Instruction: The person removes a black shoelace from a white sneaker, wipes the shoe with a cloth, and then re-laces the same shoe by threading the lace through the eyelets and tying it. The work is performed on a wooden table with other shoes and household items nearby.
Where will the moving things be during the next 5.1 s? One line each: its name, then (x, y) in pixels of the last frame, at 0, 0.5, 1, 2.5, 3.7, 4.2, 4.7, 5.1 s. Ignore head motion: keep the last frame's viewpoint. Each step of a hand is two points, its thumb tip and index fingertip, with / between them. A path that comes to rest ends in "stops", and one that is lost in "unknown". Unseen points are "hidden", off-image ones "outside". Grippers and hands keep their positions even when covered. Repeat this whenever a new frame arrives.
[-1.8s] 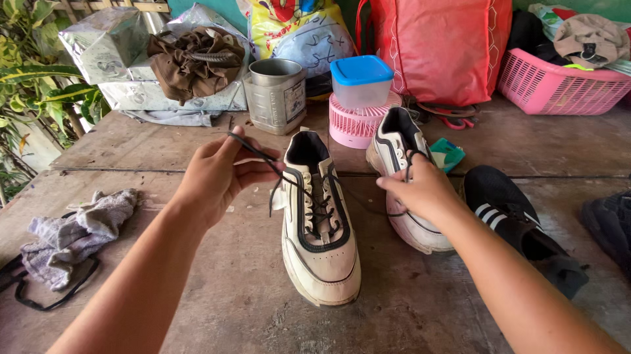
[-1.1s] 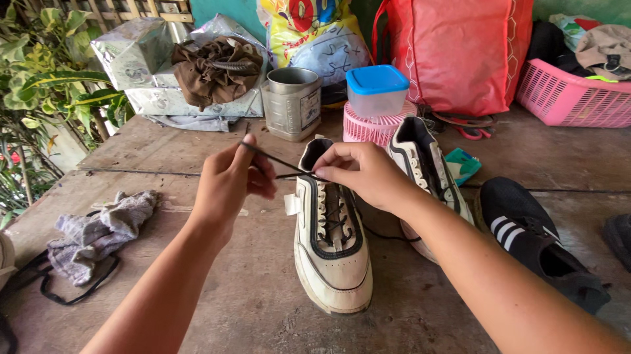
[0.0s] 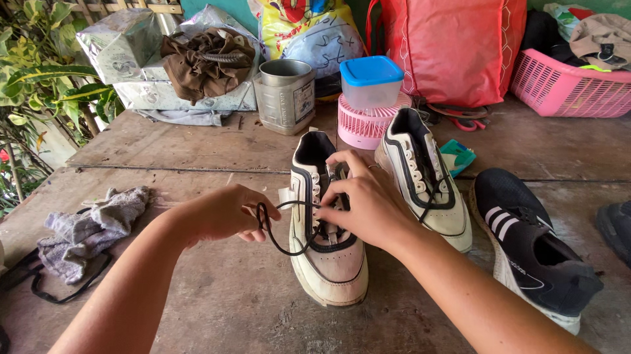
white sneaker with black trim: (327, 222) (328, 223) (331, 222) (328, 221) (337, 220) (342, 228) (341, 227) (332, 230)
black shoelace: (308, 218) (315, 219) (323, 218) (346, 204) (353, 208) (348, 212) (346, 204) (338, 207)
left hand: (258, 224)/(280, 217) (306, 188)/(302, 188) (306, 194)/(305, 195) (323, 203)/(318, 199) (322, 176)/(317, 174) (333, 176)/(328, 177) (334, 172)/(327, 170) (329, 166)/(326, 159)
right hand: (322, 211)/(330, 205) (319, 195)/(324, 189) (330, 210)/(329, 199) (440, 104)/(442, 103) (403, 124)/(393, 143) (339, 213)/(357, 190) (332, 220)/(354, 182) (325, 217)/(352, 187)

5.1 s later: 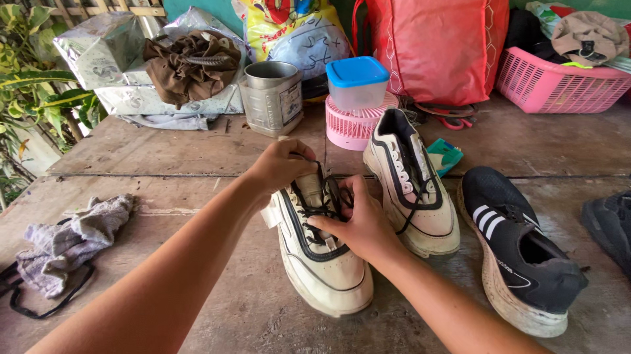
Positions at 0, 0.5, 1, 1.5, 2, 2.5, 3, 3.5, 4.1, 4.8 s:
black shoelace: (325, 208) (327, 210) (330, 211) (331, 209) (310, 215) (321, 222) (321, 220) (316, 225) stops
left hand: (316, 168)/(313, 161) (308, 183)/(319, 183) (307, 178)/(319, 181) (309, 172)/(313, 179) (248, 220)/(257, 230) (303, 201)/(303, 193) (292, 206)/(294, 203) (289, 201)/(284, 201) (293, 203)/(289, 198) (291, 198)/(293, 204)
right hand: (311, 220)/(339, 189) (340, 192)/(346, 188) (345, 179)/(346, 188) (342, 157)/(333, 165) (351, 179)/(343, 185) (315, 199)/(315, 175) (312, 189)/(305, 184) (307, 185)/(301, 184) stops

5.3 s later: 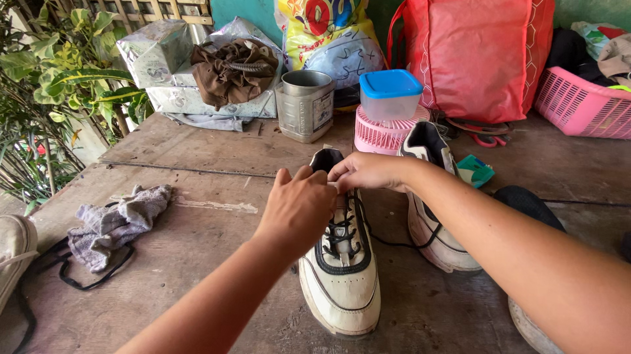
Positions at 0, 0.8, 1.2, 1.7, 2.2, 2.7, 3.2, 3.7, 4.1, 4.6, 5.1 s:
white sneaker with black trim: (338, 242) (339, 240) (342, 243) (341, 243) (342, 245) (342, 246) (338, 245) (337, 243) (339, 247) (340, 247) (351, 247)
black shoelace: (341, 229) (344, 225) (345, 227) (347, 227) (351, 228) (343, 223) (357, 206) (346, 223) (351, 222) (350, 226) (362, 225)
left hand: (327, 197)/(322, 211) (315, 217)/(320, 214) (327, 216)/(335, 210) (326, 223)/(326, 220) (334, 222)/(336, 222) (354, 166)/(349, 166) (339, 177)/(332, 184) (338, 185)/(338, 191) (340, 183)/(339, 193) (353, 183)/(347, 188) (352, 175)/(342, 184)
right hand: (335, 191)/(324, 191) (342, 208)/(333, 193) (347, 215)/(333, 196) (349, 216)/(336, 205) (341, 202)/(334, 206) (353, 160)/(341, 160) (480, 55)/(464, 66) (370, 190)/(369, 177) (374, 183)/(375, 178) (370, 195)/(379, 189) (398, 195)/(395, 198)

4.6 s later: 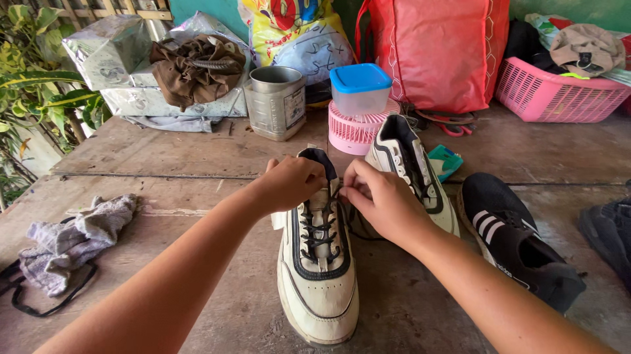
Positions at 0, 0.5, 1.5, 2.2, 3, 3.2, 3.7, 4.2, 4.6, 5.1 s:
black shoelace: (324, 225) (338, 222) (340, 206) (339, 205) (335, 213) (333, 223) (335, 211) (333, 220) (329, 227) (328, 226)
left hand: (327, 181)/(321, 187) (325, 173)/(316, 183) (307, 188)/(307, 177) (305, 223)/(309, 200) (317, 167)/(320, 181) (358, 180)/(367, 186) (314, 144)/(333, 160) (326, 180)/(330, 179) (305, 188)/(309, 173) (309, 204)/(312, 197)
right hand: (342, 192)/(352, 186) (371, 190)/(369, 193) (490, 77)/(488, 102) (482, 60)/(470, 74) (387, 138)/(383, 145) (349, 138)/(338, 141) (358, 136)/(345, 139) (336, 189)/(331, 173) (342, 202)/(336, 199) (344, 220)/(344, 212)

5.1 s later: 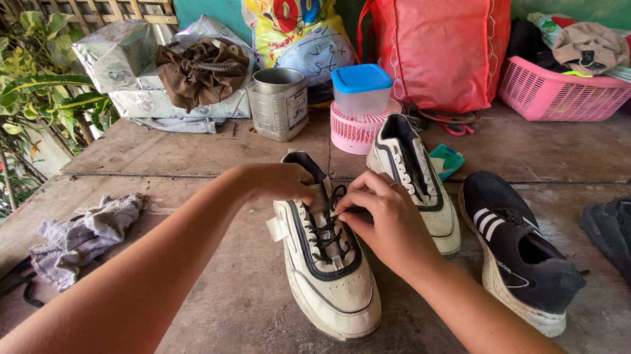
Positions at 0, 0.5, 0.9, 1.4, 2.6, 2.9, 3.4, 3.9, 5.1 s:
left hand: (312, 204)/(315, 197) (322, 215)/(322, 202) (304, 207)/(309, 204) (306, 211)/(306, 211) (307, 218)/(314, 210) (305, 223)/(315, 211) (308, 219)/(321, 184) (307, 219)/(318, 193) (304, 201)/(300, 191)
right hand: (344, 218)/(344, 211) (338, 222)/(341, 218) (335, 220)/(338, 217) (330, 223)/(334, 219) (330, 227)/(330, 222) (329, 226)/(331, 223) (329, 224)/(329, 220) (323, 222)/(323, 220) (327, 245)/(332, 217)

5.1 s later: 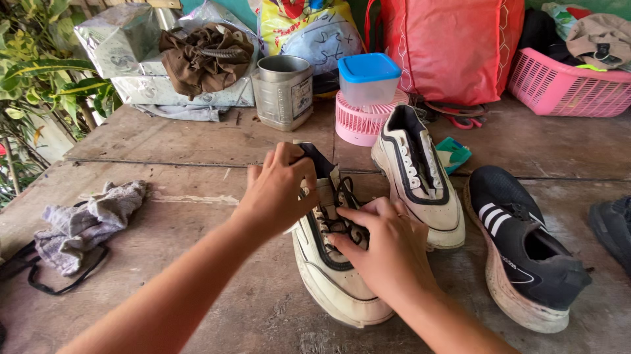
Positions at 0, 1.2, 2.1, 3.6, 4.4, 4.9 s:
white sneaker with black trim: (335, 239) (300, 237) (299, 237) (294, 237) (300, 236) (294, 234)
black shoelace: (341, 218) (311, 235) (326, 233) (310, 237) (311, 239) (314, 234)
left hand: (312, 195)/(308, 185) (295, 219)/(290, 215) (313, 225)/(296, 227) (297, 228)/(288, 209) (305, 226)/(293, 219) (305, 221)/(296, 221)
right hand: (335, 240)/(340, 212) (319, 192)/(323, 197) (321, 193)/(322, 198) (309, 206)/(307, 202) (315, 208)/(306, 209) (317, 209)/(307, 204)

